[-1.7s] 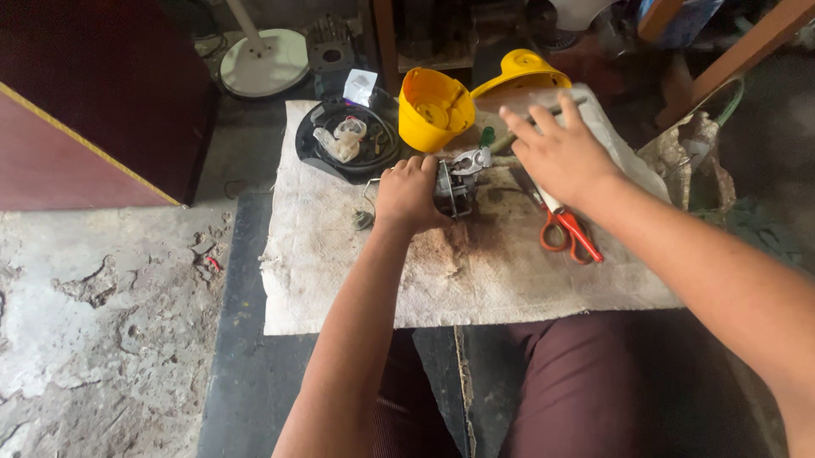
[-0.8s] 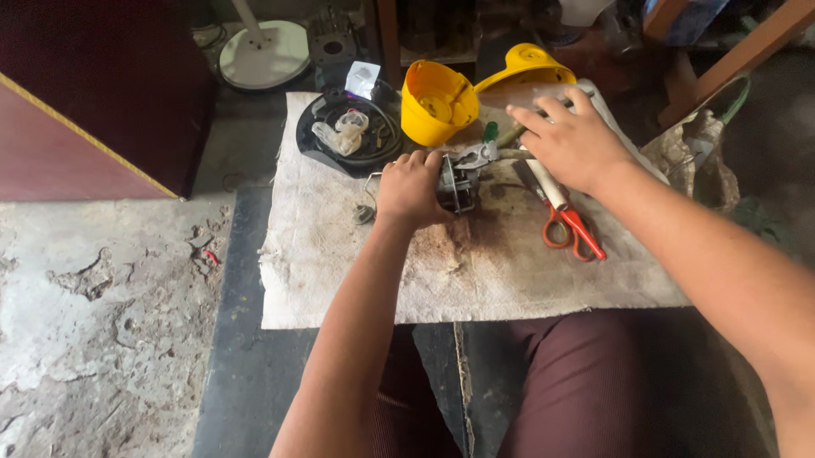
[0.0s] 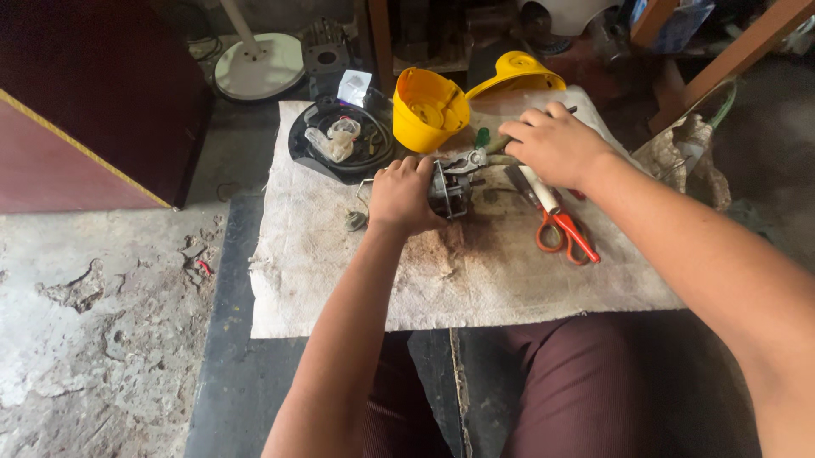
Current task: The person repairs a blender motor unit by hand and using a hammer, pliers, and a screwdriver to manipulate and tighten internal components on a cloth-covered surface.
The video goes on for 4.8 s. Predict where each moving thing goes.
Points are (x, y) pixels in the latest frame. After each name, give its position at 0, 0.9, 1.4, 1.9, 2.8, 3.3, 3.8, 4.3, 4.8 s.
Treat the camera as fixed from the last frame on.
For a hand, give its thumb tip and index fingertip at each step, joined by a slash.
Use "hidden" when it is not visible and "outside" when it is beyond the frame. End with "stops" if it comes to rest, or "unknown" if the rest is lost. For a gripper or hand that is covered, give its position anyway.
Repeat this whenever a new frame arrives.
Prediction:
green-handled pliers: (497, 153) (494, 148) hidden hidden (497, 92) (453, 141) (474, 119) (533, 153) (526, 153)
right hand: (538, 162)/(518, 157) (530, 154)/(526, 147) (505, 191)/(504, 158) (491, 184)/(485, 145) (476, 163)/(483, 145) (480, 126)/(474, 117) (511, 100)/(505, 99) (550, 169)/(537, 143) (535, 119)/(561, 86)

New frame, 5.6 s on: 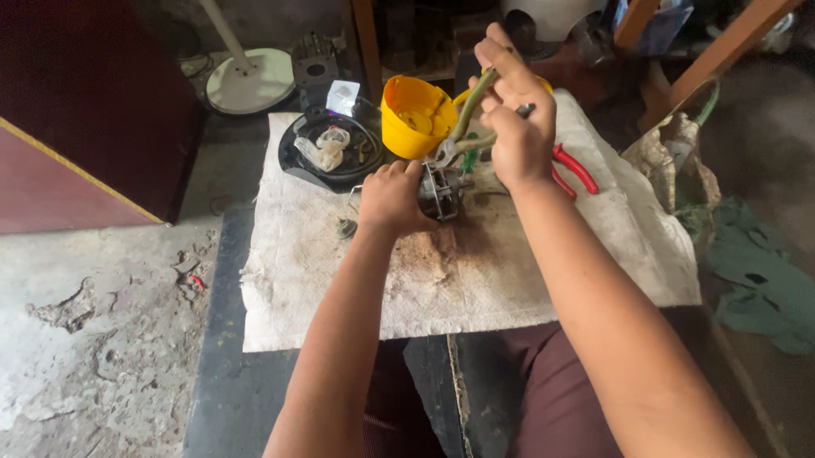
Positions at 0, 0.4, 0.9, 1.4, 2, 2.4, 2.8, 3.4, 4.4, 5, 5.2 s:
green-handled pliers: (470, 130) (456, 141) (454, 147) (444, 147) (437, 117) (439, 121) (443, 135) (441, 122) (457, 136) (448, 156) (450, 179)
right hand: (495, 114)/(487, 50) (480, 145)/(466, 70) (474, 159)/(466, 84) (455, 154)/(455, 97) (426, 27)/(423, 32) (442, 35)/(438, 37) (461, 122)/(452, 52) (448, 46)/(448, 22) (492, 121)/(488, 46) (468, 189)/(468, 120) (462, 213)/(475, 134)

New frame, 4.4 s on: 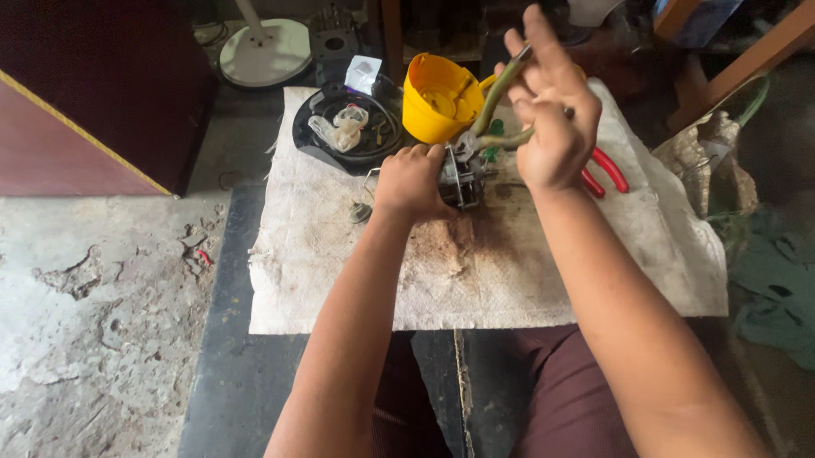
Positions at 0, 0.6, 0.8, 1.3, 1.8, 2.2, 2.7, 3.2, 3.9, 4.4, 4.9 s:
green-handled pliers: (489, 127) (479, 149) (479, 173) (487, 140) (489, 128) (476, 143) (475, 112) (490, 111) (565, 165) stops
right hand: (526, 113)/(530, 32) (496, 185)/(504, 111) (488, 209)/(510, 127) (516, 135)/(538, 88) (526, 115)/(521, 52) (495, 166)/(511, 117) (492, 59)/(502, 9) (540, 26)/(530, 12) (469, 158)/(465, 147) (461, 161)/(461, 149) (461, 159)/(462, 147)

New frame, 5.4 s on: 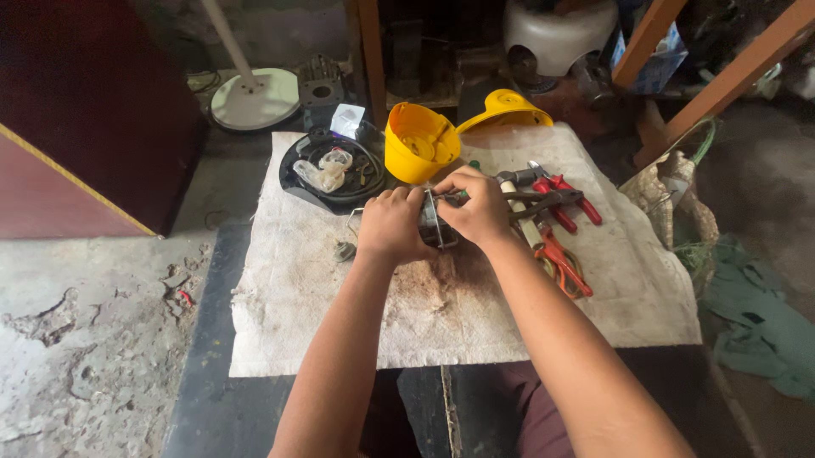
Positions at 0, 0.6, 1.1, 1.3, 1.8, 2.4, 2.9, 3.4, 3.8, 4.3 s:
green-handled pliers: (537, 204) (537, 204) (537, 204) (544, 202) (522, 180) (484, 228) (503, 258) stops
red-handled cutting pliers: (563, 196) (563, 196) (563, 196) (563, 196) (563, 196) (563, 196) (563, 196) (547, 195) (556, 201) (513, 177)
right hand: (441, 201)/(441, 191) (441, 202)/(441, 191) (441, 204)/(439, 194) (468, 218)/(457, 193) (522, 179)/(524, 163) (479, 224)/(459, 226) (547, 235)/(540, 216) (556, 227)/(559, 208) (574, 225)/(580, 203) (554, 196)/(535, 173)

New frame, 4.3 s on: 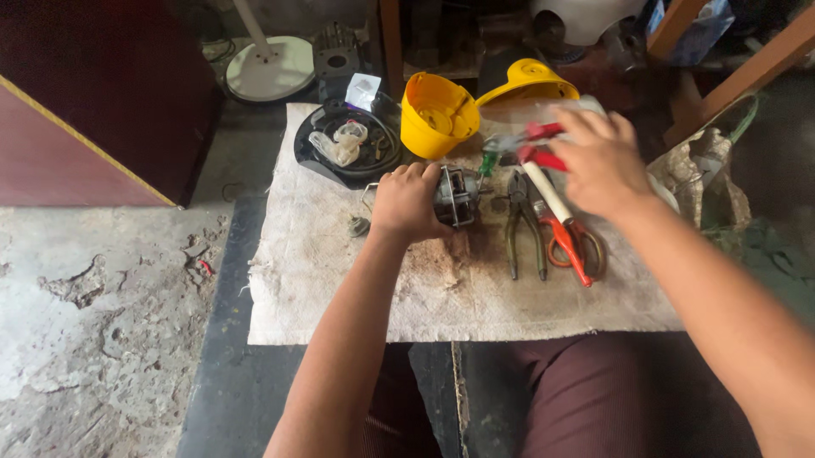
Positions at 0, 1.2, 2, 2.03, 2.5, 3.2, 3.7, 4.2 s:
red-handled cutting pliers: (539, 142) (511, 166) (488, 171) (488, 175) (539, 177) (508, 154) (463, 161) (477, 172)
right hand: (576, 172)/(558, 148) (528, 175)/(525, 158) (521, 185)/(515, 164) (525, 186)/(514, 168) (542, 178)/(536, 158) (521, 125)/(542, 85) (475, 153)/(490, 70) (469, 173)/(501, 102)

